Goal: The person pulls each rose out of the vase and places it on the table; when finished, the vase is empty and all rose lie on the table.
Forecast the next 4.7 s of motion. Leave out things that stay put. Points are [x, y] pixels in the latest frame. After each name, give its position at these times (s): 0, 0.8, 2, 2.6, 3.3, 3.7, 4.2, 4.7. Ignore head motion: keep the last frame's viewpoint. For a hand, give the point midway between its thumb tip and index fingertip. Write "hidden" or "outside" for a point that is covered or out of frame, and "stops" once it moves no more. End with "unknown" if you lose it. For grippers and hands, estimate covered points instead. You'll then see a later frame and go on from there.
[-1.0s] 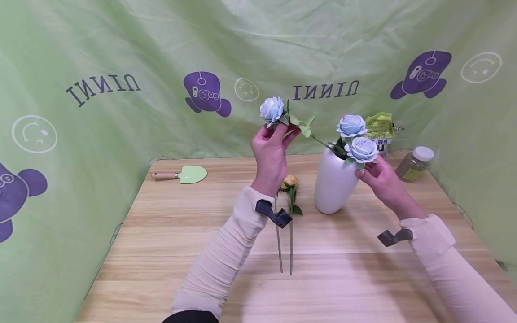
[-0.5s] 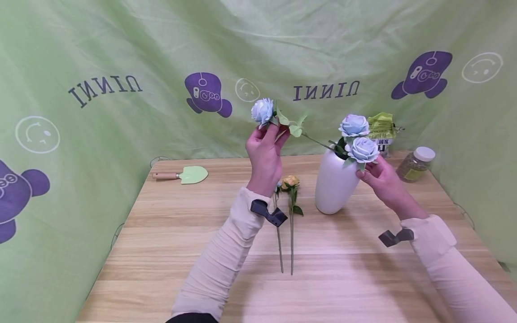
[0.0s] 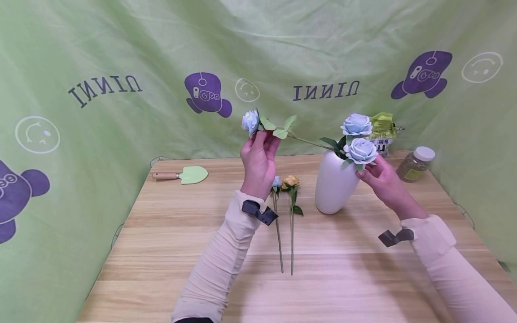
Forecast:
light blue rose: [251, 122] [239, 136] [241, 160] [250, 177] [253, 180] [254, 180] stops
left hand: [265, 127] [254, 136] [250, 167] [253, 188] [256, 190] [258, 191] [261, 193] [265, 193]

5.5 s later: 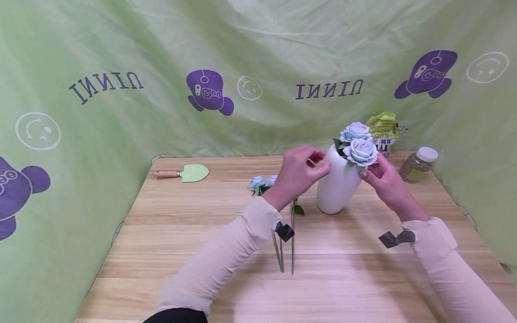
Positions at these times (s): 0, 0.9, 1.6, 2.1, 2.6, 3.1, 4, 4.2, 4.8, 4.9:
light blue rose: [362, 153] [364, 152] [359, 147] [355, 143] [351, 142] [345, 139] [333, 130] [332, 128] stops
left hand: [329, 162] [362, 159] [359, 150] [354, 144] [349, 141] [346, 138] [337, 130] [336, 129] [334, 126] [334, 124]

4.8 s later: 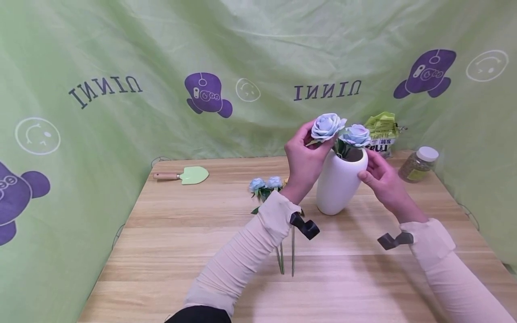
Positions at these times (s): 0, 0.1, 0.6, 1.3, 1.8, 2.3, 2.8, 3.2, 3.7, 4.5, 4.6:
light blue rose: [327, 127] [328, 126] [332, 122] [324, 107] [305, 109] [285, 110] [267, 111] [256, 119] [247, 128] [238, 143] [236, 145]
left hand: [331, 127] [332, 125] [335, 123] [328, 109] [312, 108] [296, 108] [278, 108] [266, 116] [258, 125] [246, 140] [245, 142]

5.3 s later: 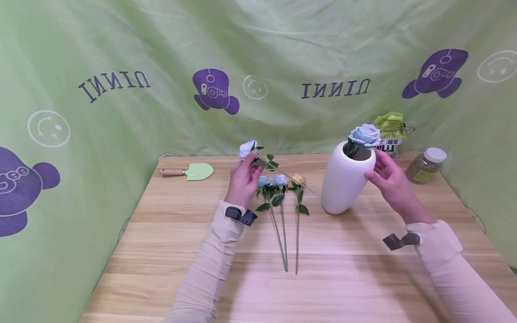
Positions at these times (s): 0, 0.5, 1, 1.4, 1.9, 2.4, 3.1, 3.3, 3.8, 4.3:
light blue rose: [248, 150] [244, 161] [244, 172] [245, 180] [246, 181] [248, 183] [244, 187] stops
left hand: [255, 151] [249, 167] [248, 180] [249, 189] [248, 186] [251, 189] [243, 182] [255, 168] [315, 150] [349, 141]

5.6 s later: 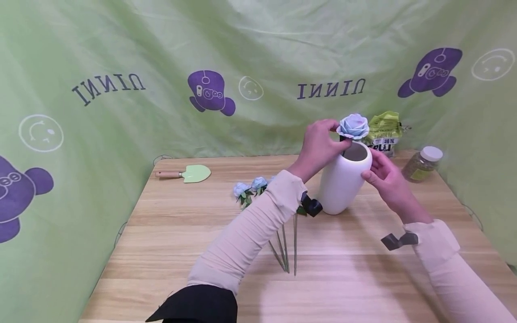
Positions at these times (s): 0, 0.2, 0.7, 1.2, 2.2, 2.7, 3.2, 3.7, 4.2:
light blue rose: [353, 127] [355, 122] [350, 93] [330, 88] [271, 103] [250, 122] [249, 129] [242, 126] [226, 138]
left hand: [350, 136] [352, 130] [350, 106] [332, 100] [285, 106] [262, 124] [261, 129] [256, 127] [238, 140]

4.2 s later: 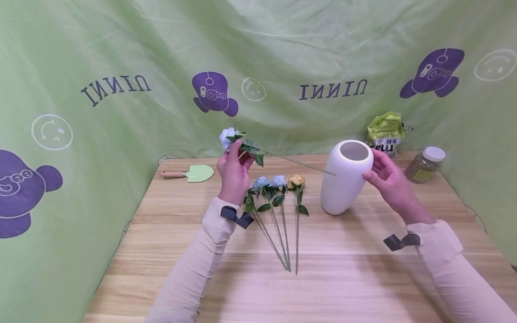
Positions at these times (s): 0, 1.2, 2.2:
light blue rose: [229, 138] [221, 190] [228, 193]
left hand: [241, 140] [228, 199] [232, 203]

